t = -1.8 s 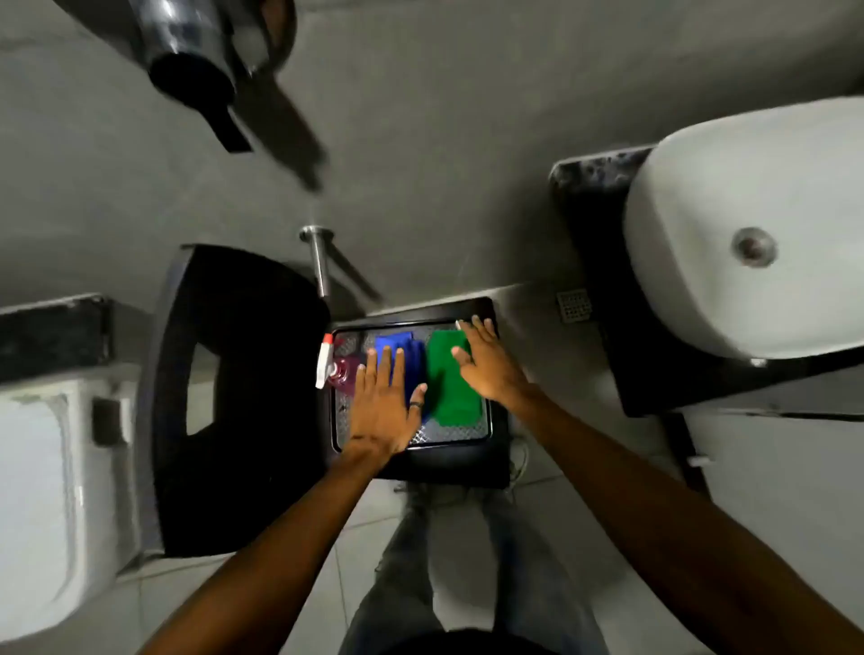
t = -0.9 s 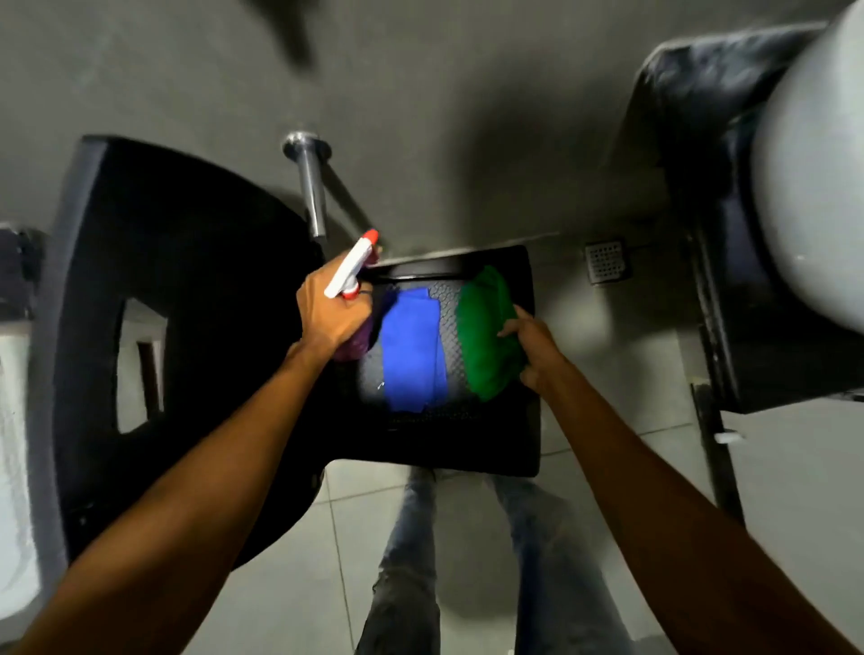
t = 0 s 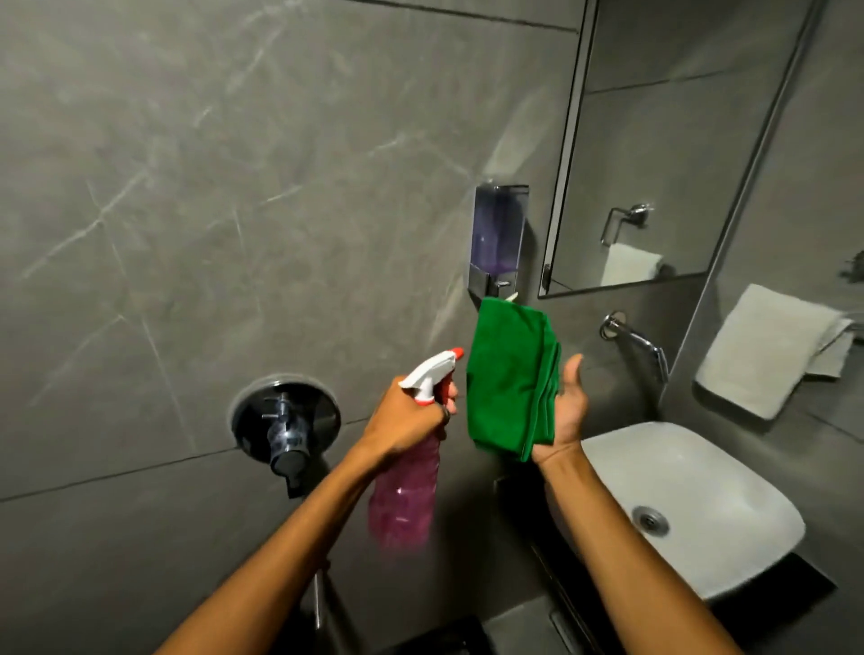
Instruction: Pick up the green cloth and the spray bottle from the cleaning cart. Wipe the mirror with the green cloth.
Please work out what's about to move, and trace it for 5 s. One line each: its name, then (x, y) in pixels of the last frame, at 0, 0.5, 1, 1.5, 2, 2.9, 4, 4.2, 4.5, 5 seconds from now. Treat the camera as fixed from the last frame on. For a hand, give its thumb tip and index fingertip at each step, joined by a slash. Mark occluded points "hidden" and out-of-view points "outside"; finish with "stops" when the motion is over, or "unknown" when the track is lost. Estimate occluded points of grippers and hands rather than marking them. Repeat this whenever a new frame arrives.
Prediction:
green cloth: (512, 377) (532, 374) (519, 400) (467, 545) (485, 599) (583, 387) outside outside outside outside
pink spray bottle: (409, 466) (404, 530) (404, 563) outside outside hidden hidden hidden hidden hidden
left hand: (437, 409)/(468, 352) (434, 455)/(475, 409) (431, 499)/(467, 452) outside outside (564, 400)/(550, 398) outside outside outside outside
right hand: (567, 350)/(515, 338) (584, 349)/(536, 340) (569, 378)/(522, 374) (507, 516)/(475, 518) (534, 569)/(492, 560) (598, 391)/(563, 376) outside outside outside outside

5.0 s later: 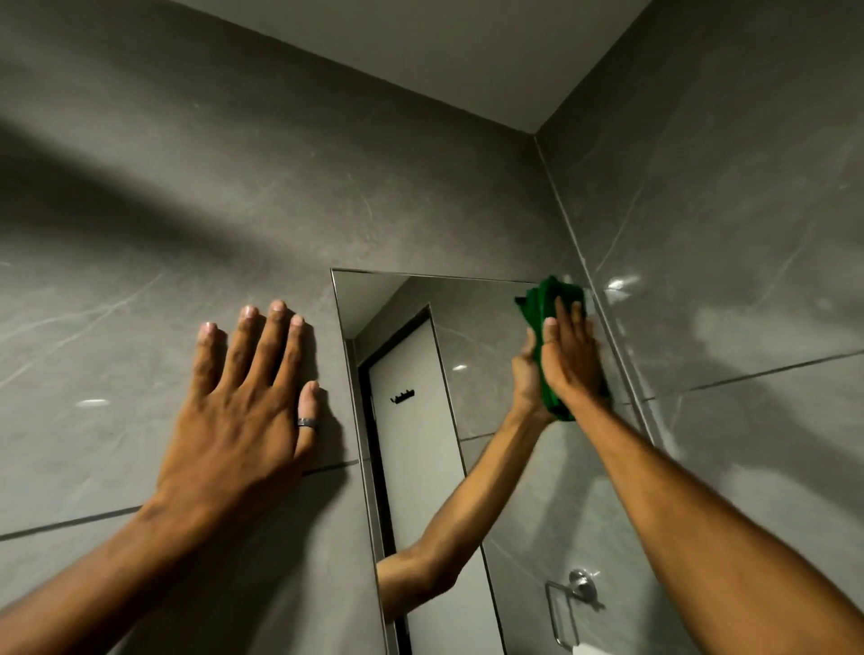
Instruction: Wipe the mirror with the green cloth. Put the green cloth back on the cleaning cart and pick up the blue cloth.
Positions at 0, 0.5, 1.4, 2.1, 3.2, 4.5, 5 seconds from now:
green cloth: (560, 331) (381, 413) (599, 542) (638, 621) outside hidden hidden
left hand: (312, 394)/(289, 322) (321, 497)/(293, 413) (355, 589)/(343, 482) (353, 615)/(347, 504) outside/(312, 571) unknown
right hand: (555, 322)/(565, 300) (350, 431)/(361, 372) (587, 544)/(601, 509) (633, 629)/(644, 588) outside unknown

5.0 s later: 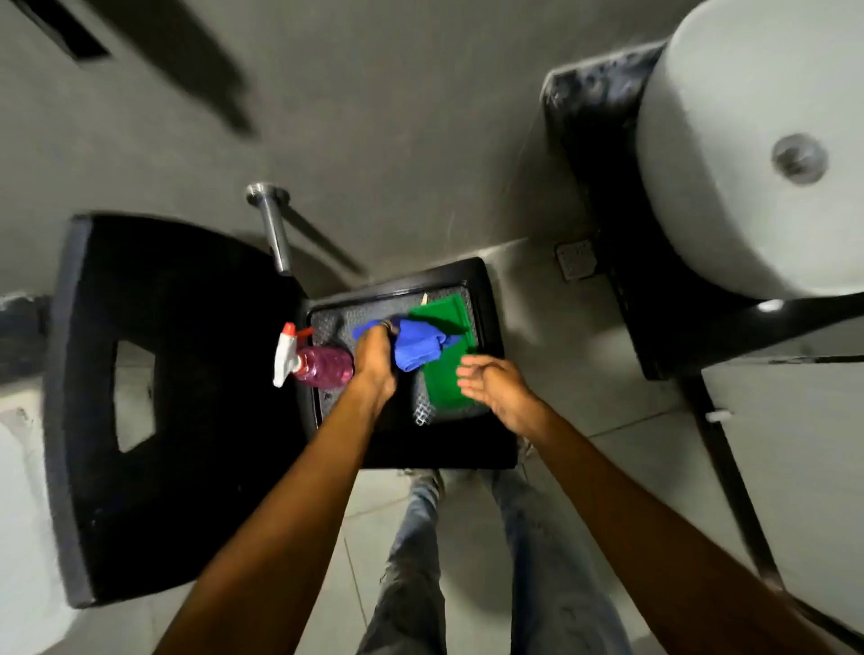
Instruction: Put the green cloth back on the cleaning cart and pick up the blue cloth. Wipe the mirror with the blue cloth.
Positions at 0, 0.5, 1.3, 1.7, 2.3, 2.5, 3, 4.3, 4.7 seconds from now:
blue cloth: (412, 342) outside hidden hidden hidden hidden hidden hidden hidden
left hand: (397, 332)/(407, 323) outside unknown
right hand: (473, 376)/(462, 366) outside unknown

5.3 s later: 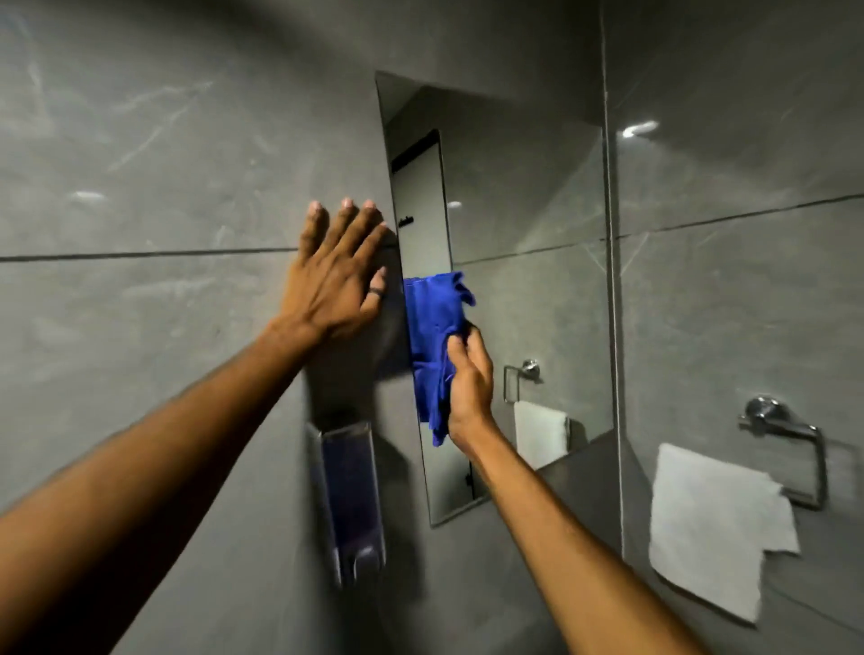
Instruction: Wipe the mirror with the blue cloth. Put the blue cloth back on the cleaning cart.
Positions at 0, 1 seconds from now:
blue cloth: (435, 344) outside
left hand: (383, 275)/(376, 225) outside
right hand: (451, 341)/(443, 325) outside

